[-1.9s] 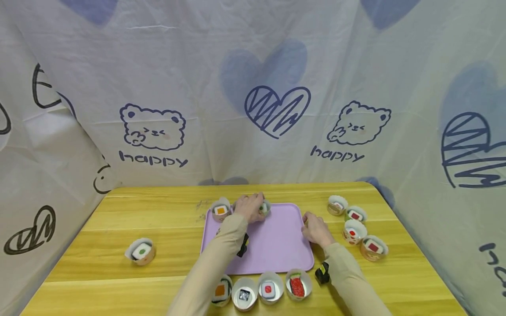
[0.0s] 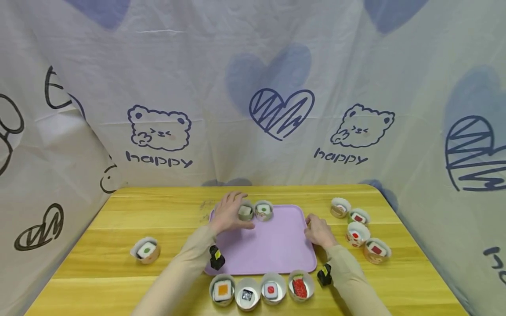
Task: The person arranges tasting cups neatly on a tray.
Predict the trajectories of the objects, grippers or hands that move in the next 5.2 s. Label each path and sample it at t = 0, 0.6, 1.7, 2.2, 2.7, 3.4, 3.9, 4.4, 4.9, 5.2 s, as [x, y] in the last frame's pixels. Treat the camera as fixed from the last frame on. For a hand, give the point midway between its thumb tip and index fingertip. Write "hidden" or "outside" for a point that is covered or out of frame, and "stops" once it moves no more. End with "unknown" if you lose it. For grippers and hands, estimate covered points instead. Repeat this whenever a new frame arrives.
paper cup with green-dot sushi: [145, 250] [145, 250] [145, 250] [145, 250] [145, 250] [145, 250] [147, 249] [148, 248] [151, 245] [154, 243]
left hand: [249, 207] [228, 211] [180, 231] [174, 239] [170, 241] [166, 244] [163, 245] [160, 246] [162, 242] [166, 237]

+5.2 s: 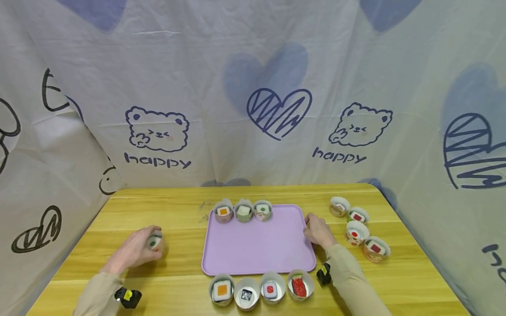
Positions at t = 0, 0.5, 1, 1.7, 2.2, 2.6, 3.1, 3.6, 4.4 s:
paper cup with green-dot sushi: [153, 243] [160, 239] [168, 233] [188, 230] [209, 226] [223, 221] [241, 213] [258, 205] [276, 200]
left hand: [165, 237] [169, 232] [177, 225] [197, 222] [218, 221] [232, 218] [246, 209] [262, 201] [277, 197]

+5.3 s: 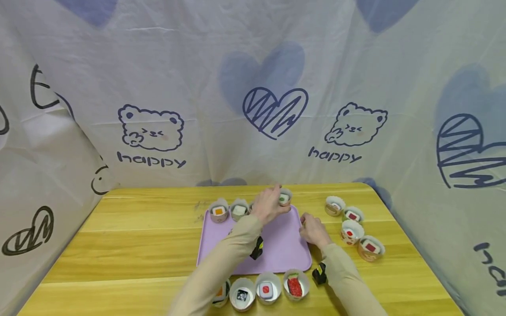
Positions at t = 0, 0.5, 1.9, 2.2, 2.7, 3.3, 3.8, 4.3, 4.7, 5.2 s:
paper cup with green-dot sushi: [282, 198] [282, 202] [279, 208] stops
left hand: [282, 195] [281, 198] [279, 204] [279, 205] [280, 206] [280, 205] [280, 206] [273, 202] [262, 204] [246, 205]

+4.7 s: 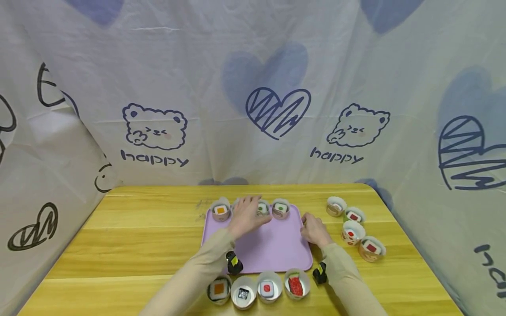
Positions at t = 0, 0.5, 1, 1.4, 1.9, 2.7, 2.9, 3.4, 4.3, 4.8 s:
left hand: [264, 203] [248, 205] [225, 212] [207, 223] [206, 230] stops
right hand: [299, 222] [299, 222] [299, 222] [299, 222] [299, 222] [298, 222] [299, 221] [312, 199] [330, 190] [329, 198]

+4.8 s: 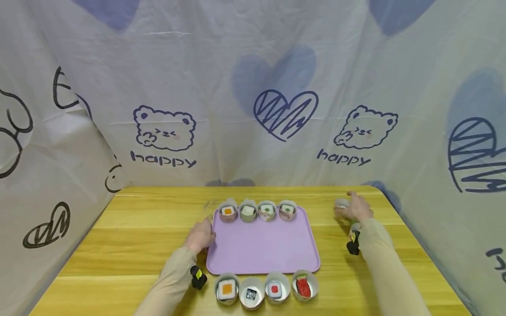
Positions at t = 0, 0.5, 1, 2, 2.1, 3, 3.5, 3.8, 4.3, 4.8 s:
paper cup with red-dot sushi: [343, 209] [343, 208] [342, 208] [343, 207] [343, 207] [342, 206] [340, 203] [336, 200] [325, 200] [308, 203]
right hand: [336, 200] [336, 203] [335, 205] [335, 203] [335, 203] [334, 204] [331, 200] [327, 198] [316, 197] [300, 202]

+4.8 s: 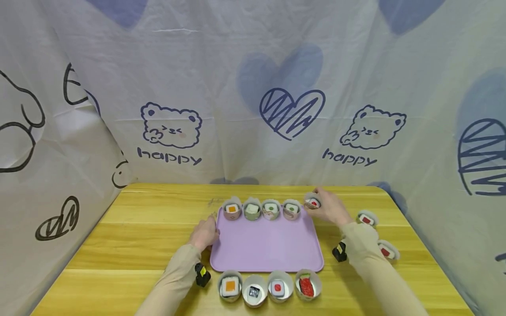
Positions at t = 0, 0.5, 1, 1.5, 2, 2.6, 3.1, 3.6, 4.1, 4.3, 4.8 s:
paper cup with red-dot sushi: [313, 203] [295, 208] [280, 211] [266, 212] [256, 212] [242, 215] [234, 220] [231, 224] stops
right hand: [304, 201] [288, 206] [274, 211] [261, 212] [252, 211] [239, 213] [233, 219] [229, 220] [230, 223] stops

